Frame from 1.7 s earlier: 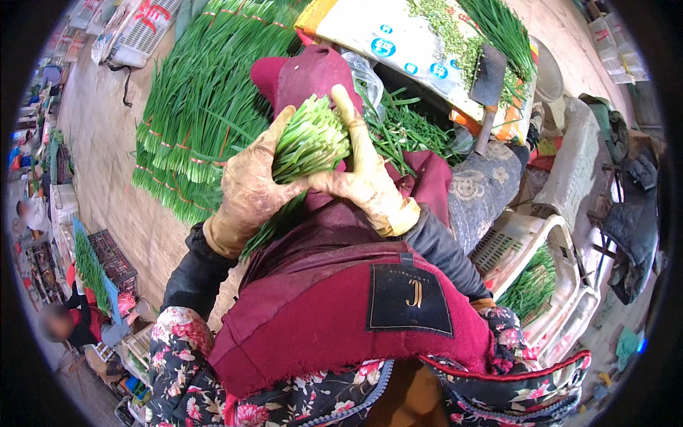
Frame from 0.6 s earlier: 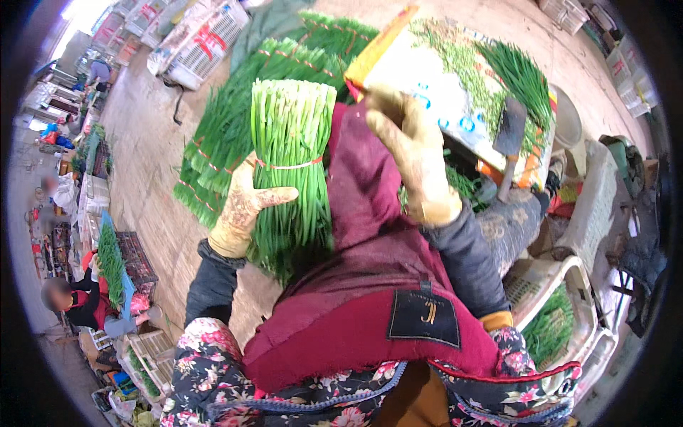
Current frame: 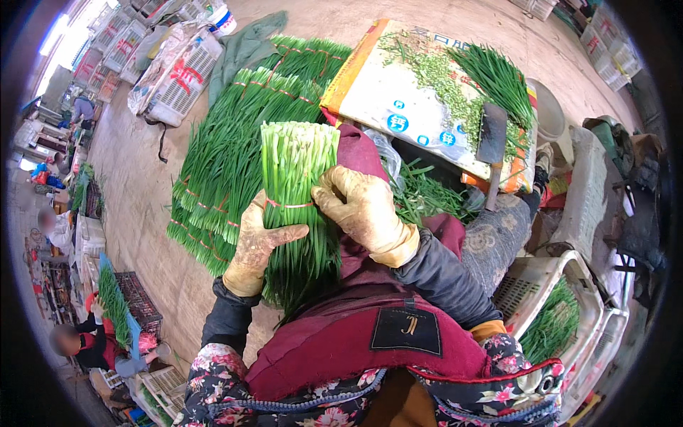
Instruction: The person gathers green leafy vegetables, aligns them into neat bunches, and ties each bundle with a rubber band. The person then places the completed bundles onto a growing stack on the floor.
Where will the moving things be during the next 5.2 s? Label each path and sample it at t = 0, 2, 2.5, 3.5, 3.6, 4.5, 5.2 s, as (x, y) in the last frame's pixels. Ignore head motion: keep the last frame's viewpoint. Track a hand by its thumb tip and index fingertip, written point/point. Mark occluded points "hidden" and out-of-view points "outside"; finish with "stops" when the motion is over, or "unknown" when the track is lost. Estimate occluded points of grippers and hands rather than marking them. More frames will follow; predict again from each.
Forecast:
chive bundle tied with a red band: (301, 213) (318, 212) (329, 210) (326, 212) (326, 213) (333, 210) (337, 211)
left hand: (311, 232)/(294, 188) (312, 230)/(310, 185) (338, 225)/(326, 182) (342, 228)/(327, 176) (340, 228)/(321, 178) (348, 229)/(327, 175) (349, 230)/(320, 173)
right hand: (316, 194)/(331, 193) (399, 213)/(406, 207) (345, 205)/(325, 174) (348, 189)/(341, 175) (350, 187)/(344, 172) (442, 224)/(437, 208) (371, 191)/(376, 170)

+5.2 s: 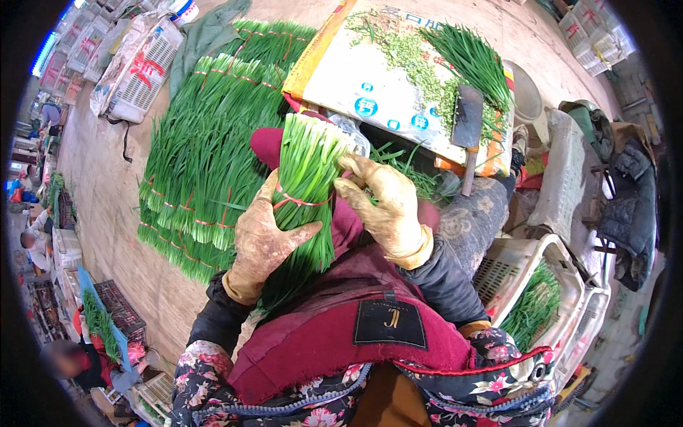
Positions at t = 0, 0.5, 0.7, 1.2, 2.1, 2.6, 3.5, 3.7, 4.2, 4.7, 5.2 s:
chive bundle tied with a red band: (303, 211) (296, 204) (279, 187) (287, 176) (304, 180) (300, 190) (317, 174) (355, 165) (340, 179) (372, 169) (378, 157)
left hand: (318, 228)/(282, 169) (305, 226)/(271, 166) (289, 209)/(259, 142) (299, 197)/(313, 137) (305, 192)/(318, 153) (309, 199)/(327, 177) (338, 244)/(378, 239) (312, 220)/(340, 199) (328, 215)/(349, 187) (349, 170)/(376, 174) (362, 157)/(385, 163)
right hand: (339, 188)/(343, 165) (336, 188)/(340, 181) (355, 182)/(357, 181) (517, 200)/(517, 193) (470, 162)/(456, 173) (445, 192)/(444, 185) (384, 226)/(347, 220) (407, 220)/(373, 188) (376, 233)/(363, 194) (451, 197)/(449, 171) (403, 236)/(397, 223)

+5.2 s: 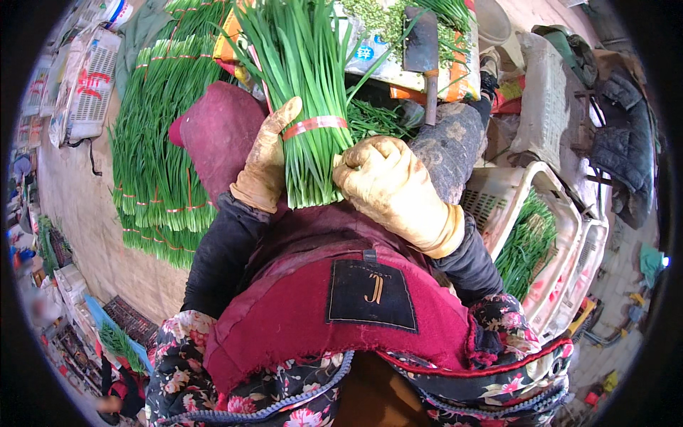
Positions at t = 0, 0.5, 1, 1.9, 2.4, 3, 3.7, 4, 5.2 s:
chive bundle tied with a red band: (309, 98) (314, 88) (211, 43) (204, 130) (218, 127) (211, 131) (213, 129) (213, 127) (228, 119)
left hand: (294, 102)/(325, 103) (294, 87)/(328, 97) (182, 48)/(236, 34) (202, 161)/(213, 134) (229, 159)/(223, 132) (219, 157)/(219, 127) (219, 153)/(225, 126) (224, 157)/(221, 130) (239, 172)/(230, 137)
right hand: (352, 182)/(342, 168) (354, 201)/(359, 196) (400, 169)/(398, 161) (287, 212)/(278, 186) (301, 156)/(293, 144) (204, 126)/(228, 127) (206, 116)/(219, 125) (204, 112)/(215, 122) (310, 143)/(315, 100)

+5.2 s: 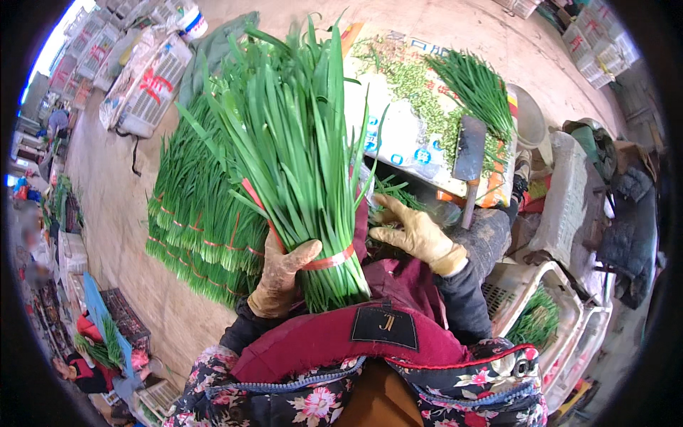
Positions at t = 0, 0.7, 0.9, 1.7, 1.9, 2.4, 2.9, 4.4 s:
chive bundle tied with a red band: (309, 197) (367, 194) (371, 197) (390, 200) stops
left hand: (312, 245)/(307, 212) (357, 211)/(351, 179) (345, 200)/(345, 177) (374, 203)/(368, 174) (379, 205)/(373, 176) (356, 200)/(351, 172) (359, 200)/(356, 174) (371, 200)/(368, 175)
right hand: (373, 235)/(381, 197) (369, 208)/(376, 169) (394, 206)/(390, 185) (432, 195)/(428, 162) (410, 193)/(420, 162) (411, 198)/(415, 171) (410, 200)/(417, 169) (503, 165)/(493, 162)

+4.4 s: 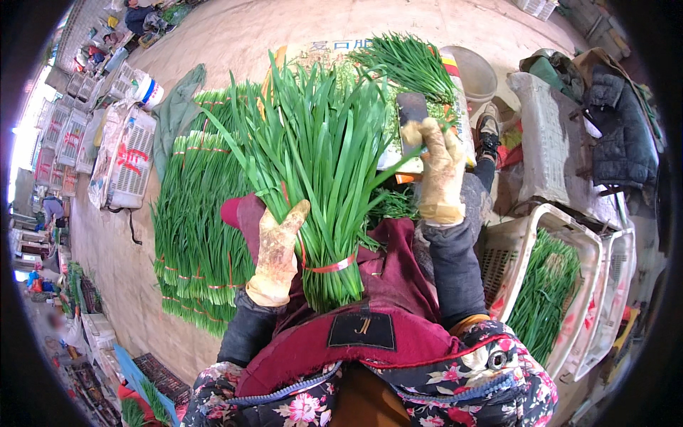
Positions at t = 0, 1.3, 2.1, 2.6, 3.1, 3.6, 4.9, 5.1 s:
chive bundle tied with a red band: (326, 197) (325, 202) (342, 206) (345, 210) (332, 206) (325, 190) (182, 199) (179, 244)
left hand: (306, 204)/(301, 183) (304, 219)/(296, 194) (308, 225)/(308, 195) (349, 261)/(342, 231) (348, 255)/(329, 223) (348, 246)/(324, 213) (220, 253)/(200, 220) (204, 284)/(194, 268)
right hand: (427, 125)/(416, 127) (345, 198)/(348, 172) (358, 183)/(359, 162) (374, 198)/(376, 190) (350, 228)/(362, 201) (350, 217)/(354, 193) (313, 215)/(315, 196) (331, 215)/(330, 206)

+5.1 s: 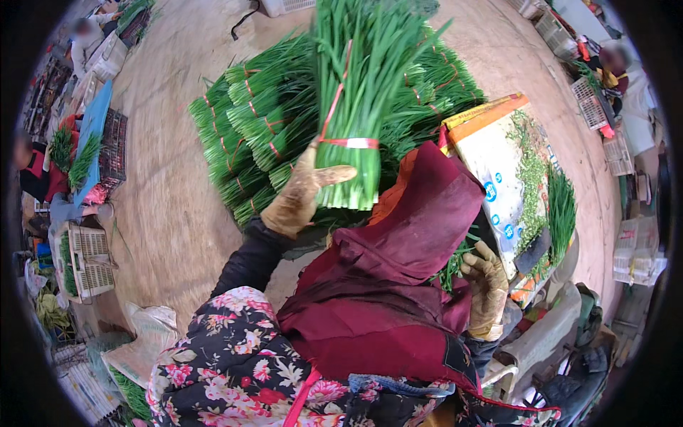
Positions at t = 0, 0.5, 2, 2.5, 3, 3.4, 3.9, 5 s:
chive bundle tied with a red band: (355, 107) (400, 220) (426, 271) (414, 251) (399, 249) (415, 255) (415, 265) (420, 261)
left hand: (334, 167)/(329, 136) (357, 289)/(371, 227) (395, 257)/(420, 242) (378, 250)/(404, 229) (295, 114)/(296, 100) (266, 124)/(262, 98) (267, 125)/(268, 98) (267, 99)/(274, 78)
right hand: (489, 258)/(481, 245) (390, 285)/(353, 262) (425, 292)/(415, 232) (420, 248)/(408, 231) (424, 273)/(410, 242) (437, 276)/(416, 250) (439, 273)/(420, 268) (448, 271)/(426, 261)

